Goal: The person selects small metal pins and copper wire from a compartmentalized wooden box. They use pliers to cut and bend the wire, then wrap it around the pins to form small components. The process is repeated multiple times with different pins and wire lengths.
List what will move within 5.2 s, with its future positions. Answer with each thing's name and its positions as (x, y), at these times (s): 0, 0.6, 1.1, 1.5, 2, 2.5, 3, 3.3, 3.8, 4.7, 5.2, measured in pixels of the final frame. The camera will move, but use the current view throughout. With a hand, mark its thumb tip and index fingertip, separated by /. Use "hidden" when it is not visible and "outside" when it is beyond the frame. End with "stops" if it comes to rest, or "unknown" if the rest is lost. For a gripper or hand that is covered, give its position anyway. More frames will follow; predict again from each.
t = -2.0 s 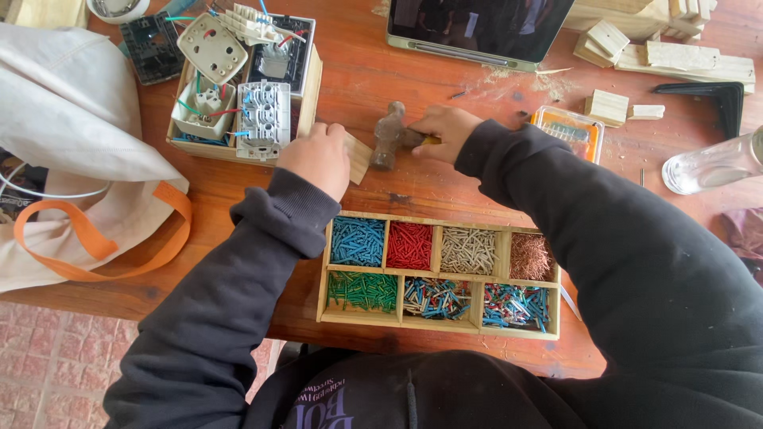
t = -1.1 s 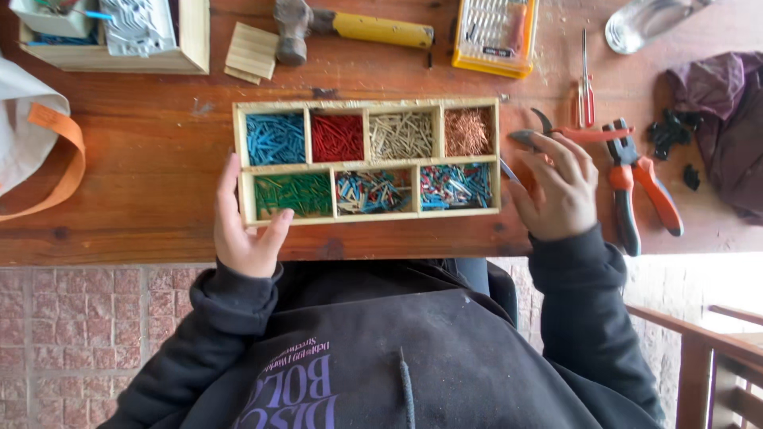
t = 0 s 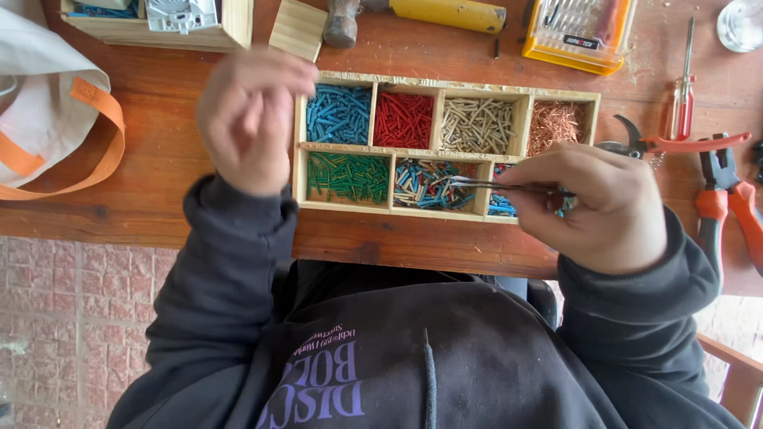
metal tweezers: (507, 187) (450, 182) (459, 188) (467, 193) (477, 199) (445, 166) (448, 140) (538, 195) (449, 189) (461, 187) (413, 151)
short blue wire piece: hidden hidden hidden hidden (440, 207) (410, 161) hidden hidden hidden hidden hidden
left hand: (275, 82)/(303, 90) (308, 79)/(331, 101) (317, 82)/(339, 102) (320, 84)/(339, 103) (325, 90)/(343, 108) (317, 88)/(339, 106) (299, 74)/(324, 91) (307, 76)/(330, 92) (312, 77)/(332, 93) stops
right hand: (511, 184)/(502, 176) (447, 178)/(452, 179) (435, 183)/(427, 183) (431, 176)/(433, 182) (479, 198)/(478, 194) (455, 165)/(452, 176) (436, 149)/(438, 137) (499, 187)/(506, 186) (434, 181)/(435, 179) (458, 188)/(467, 190) (396, 146)/(392, 142)

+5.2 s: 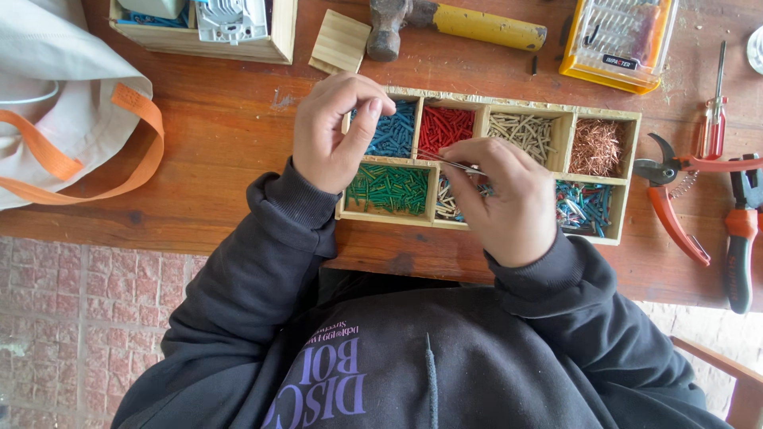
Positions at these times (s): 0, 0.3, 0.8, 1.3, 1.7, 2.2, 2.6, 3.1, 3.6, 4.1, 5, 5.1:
metal tweezers: (457, 166) (502, 190) (496, 189) (493, 209) (450, 188) (485, 190) (469, 189) (509, 223) (667, 148) (680, 73) (487, 189) (483, 185)
right hand: (447, 161)/(445, 158) (500, 193)/(505, 187) (482, 185)/(493, 185) (496, 207)/(506, 214) (465, 202)/(475, 205) (497, 193)/(500, 193) (480, 192)/(483, 196) (535, 230)/(554, 234) (661, 141)/(686, 158) (661, 62)/(678, 67) (484, 190)/(492, 191) (481, 185)/(486, 187)

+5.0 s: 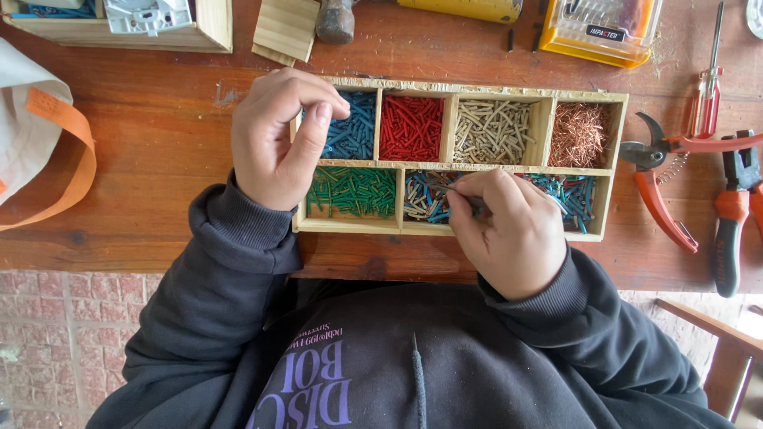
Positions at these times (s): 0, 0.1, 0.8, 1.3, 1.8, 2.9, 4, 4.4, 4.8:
metal tweezers: (459, 191) (455, 186) (500, 196) (590, 212) (732, 158) (691, 173) (676, 182) (742, 189) (672, 166)
short black wire piece: hidden hidden hidden (567, 239) (639, 134) (604, 139) hidden hidden (607, 124)
left hand: (324, 99)/(342, 116) (325, 100)/(344, 117) (324, 98)/(341, 116) (605, 254)/(621, 246) (630, 147)/(646, 132) (584, 134)/(602, 131) (610, 131)/(611, 138) (607, 127)/(606, 135) (605, 109)/(616, 106)
right hand: (456, 192)/(465, 193) (453, 186)/(458, 189) (505, 190)/(509, 193) (609, 199)/(614, 206) (728, 161)/(743, 159) (661, 165)/(671, 160) (633, 155)/(647, 160) (714, 168)/(721, 173) (639, 158)/(662, 154)

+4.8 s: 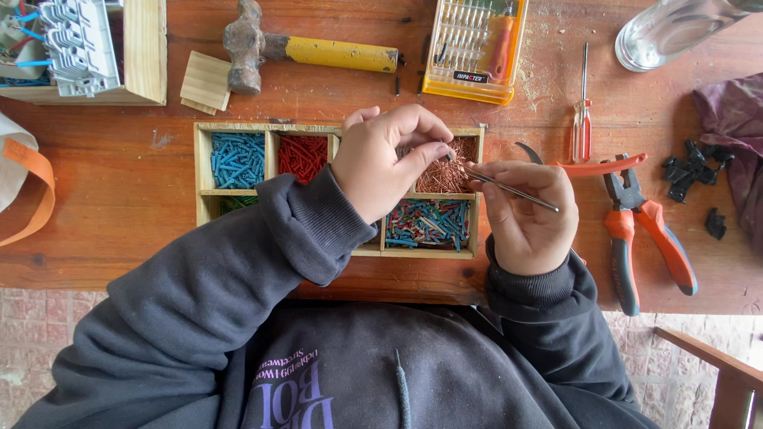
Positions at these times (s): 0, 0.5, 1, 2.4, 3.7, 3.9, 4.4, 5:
metal tweezers: (511, 191) (504, 193) (499, 193) (493, 193) stops
left hand: (446, 143)/(453, 141) (446, 153)/(452, 149) (446, 154)/(451, 150) (444, 157)/(450, 152) (441, 158)/(445, 154) stops
right hand: (484, 184)/(503, 180) (473, 178)/(489, 181) (465, 176)/(483, 179) (461, 174)/(473, 179) (460, 176)/(471, 183) stops

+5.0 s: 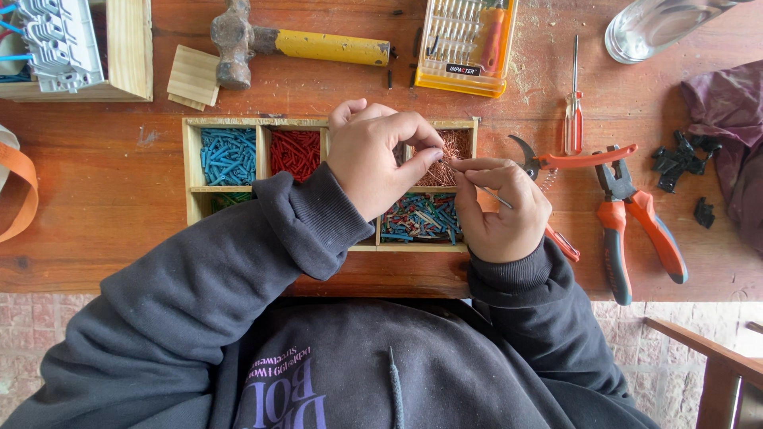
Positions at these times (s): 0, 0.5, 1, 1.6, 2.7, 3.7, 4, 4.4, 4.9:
metal tweezers: (484, 187) (484, 189) (476, 186) (485, 184) (469, 184) (472, 184) (478, 184) (480, 191) (486, 182)
short black wire piece: (442, 154) (434, 147) (437, 155) (433, 141) (438, 151) (433, 141) stops
left hand: (435, 151)/(438, 149) (428, 144)/(434, 138) (431, 150)/(435, 145) (425, 135)/(432, 133) (429, 144)/(433, 142) (426, 133)/(434, 132) (425, 131)/(435, 127) (425, 133)/(440, 130) (421, 136)/(438, 134)
right hand: (454, 167)/(466, 176) (456, 168)/(462, 176) (448, 168)/(458, 175) (458, 164)/(469, 175) (451, 165)/(458, 174) (454, 163)/(460, 170) (455, 165)/(466, 166) (466, 175)/(447, 161) (498, 184)/(465, 152)

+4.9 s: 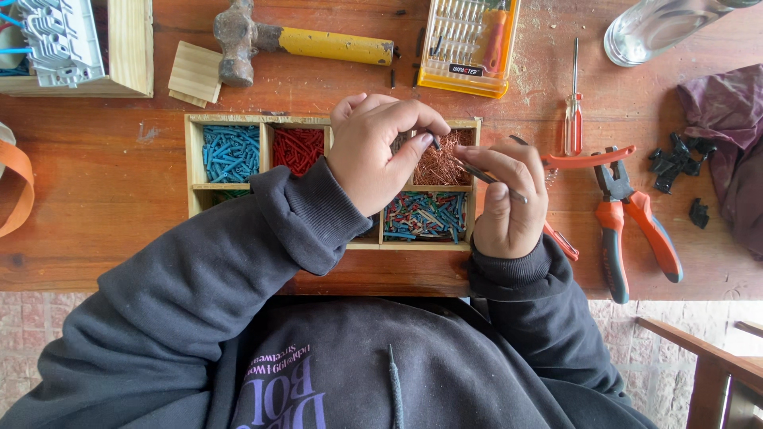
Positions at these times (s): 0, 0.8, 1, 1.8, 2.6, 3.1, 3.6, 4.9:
metal tweezers: (491, 181) (483, 189) (485, 197) (498, 194) (499, 191) (512, 186) (507, 190) (522, 189)
short black wire piece: (435, 142) (447, 144) (449, 148) (449, 151) (450, 153) (446, 151) (451, 155) (449, 135)
left hand: (425, 135)/(442, 133) (438, 136)/(445, 136) (441, 142)/(444, 141) (442, 142)/(447, 141) (445, 149)/(448, 148) (440, 142)/(445, 145) (445, 148)/(448, 147) (441, 131)/(454, 123)
right hand: (504, 183)/(469, 152) (464, 170)/(464, 172) (463, 172)/(463, 174) (469, 170)/(473, 171) (472, 169)/(476, 172) (488, 169)/(493, 173) (475, 171)/(485, 173) (497, 180)/(507, 175)

